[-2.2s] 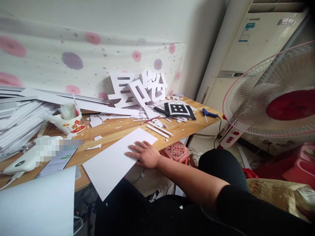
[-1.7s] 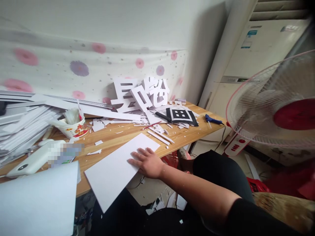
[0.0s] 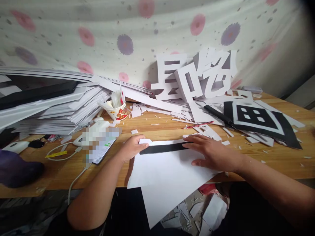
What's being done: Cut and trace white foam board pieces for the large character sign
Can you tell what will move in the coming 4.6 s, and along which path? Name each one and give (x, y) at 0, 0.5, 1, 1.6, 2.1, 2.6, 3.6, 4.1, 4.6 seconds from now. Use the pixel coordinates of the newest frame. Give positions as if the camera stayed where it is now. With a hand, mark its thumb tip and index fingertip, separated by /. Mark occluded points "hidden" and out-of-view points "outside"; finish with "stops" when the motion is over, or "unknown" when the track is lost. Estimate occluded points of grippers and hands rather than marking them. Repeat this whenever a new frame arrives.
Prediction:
paper template with black stripe: (170, 161) (169, 167) (180, 127) (169, 148) (167, 138) (169, 144) (166, 149) hidden hidden
left hand: (150, 144)/(144, 145) (152, 152)/(150, 152) (138, 138)/(150, 127) (148, 140)/(155, 137) (148, 133)/(153, 133) (147, 140)/(152, 141) (160, 157)/(170, 149) (153, 133)/(155, 128) (153, 131)/(155, 128)
right hand: (193, 163)/(183, 147) (180, 151)/(173, 140) (182, 136)/(185, 134) (199, 158)/(190, 150) (190, 148)/(180, 135) (180, 151)/(175, 152) (178, 157)/(175, 156) unknown

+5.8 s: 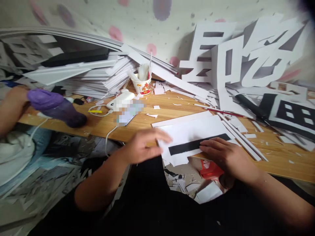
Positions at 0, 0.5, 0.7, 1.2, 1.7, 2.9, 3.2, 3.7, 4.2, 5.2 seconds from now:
white foam board sheet: (182, 120) (182, 120) (182, 120) (182, 120) (182, 120) (180, 136) (185, 135) stops
paper template with black stripe: (194, 139) (192, 139) (196, 139) (200, 143) (196, 138) (187, 140) (190, 140) (188, 140) stops
red pencil: (217, 110) (217, 110) (217, 110) (217, 110) (217, 110) (217, 110) (217, 110) (217, 110) (217, 110) (222, 100)
left hand: (165, 148)/(172, 144) (123, 194)/(131, 194) unknown
right hand: (209, 152)/(200, 151) (206, 154)/(200, 152) (204, 151)/(199, 152) (215, 153)/(207, 154) (210, 149)/(202, 148) (204, 146)/(201, 147) (204, 148)/(200, 147) (209, 143)/(205, 145) (224, 137)/(219, 139) (241, 111)/(238, 111)

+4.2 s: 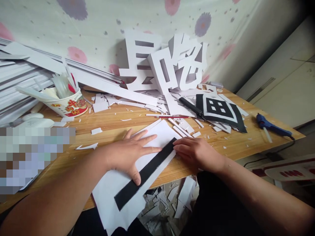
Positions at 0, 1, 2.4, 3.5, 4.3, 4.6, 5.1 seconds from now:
paper template with black stripe: (143, 172) (144, 170) (141, 171) (145, 169) (148, 166) stops
red pencil: (171, 116) (169, 110) (202, 126) (220, 154) outside outside outside
right hand: (177, 151)/(174, 152) (185, 116)/(184, 117) (177, 133)/(182, 135) (174, 144)/(179, 145) (137, 233)/outside (140, 229)/outside (144, 221)/(143, 232)

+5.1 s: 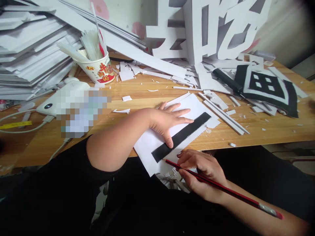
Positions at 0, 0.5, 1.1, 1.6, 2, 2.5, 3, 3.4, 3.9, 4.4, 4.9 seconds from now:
red pencil: (223, 188) (230, 187) (239, 181) (243, 178) (246, 174) (251, 166) (254, 157) (254, 150) (263, 155) (240, 142) (229, 148)
right hand: (182, 170)/(185, 177) (187, 165)/(189, 171) (195, 157)/(198, 164) (197, 154)/(200, 160) (200, 150)/(202, 154) (206, 143)/(207, 148) (212, 136)/(212, 140) (218, 130)/(217, 135) (222, 130)/(222, 134) (204, 130)/(206, 136) (196, 134)/(198, 139)

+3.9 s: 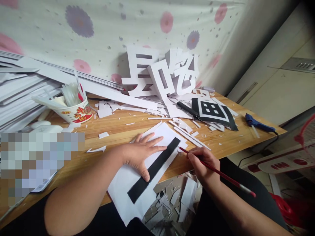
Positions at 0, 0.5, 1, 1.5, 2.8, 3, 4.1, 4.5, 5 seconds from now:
red pencil: (217, 171) (198, 164) (194, 171) (198, 164) (201, 153) (202, 154) (211, 161) (196, 171) (187, 177)
right hand: (188, 154)/(189, 158) (173, 158)/(176, 163) (168, 163)/(171, 167) (174, 156)/(175, 159) (181, 145)/(182, 148) (180, 146)/(182, 149) (185, 144)/(186, 146) (169, 161)/(167, 166) (162, 170)/(163, 175)

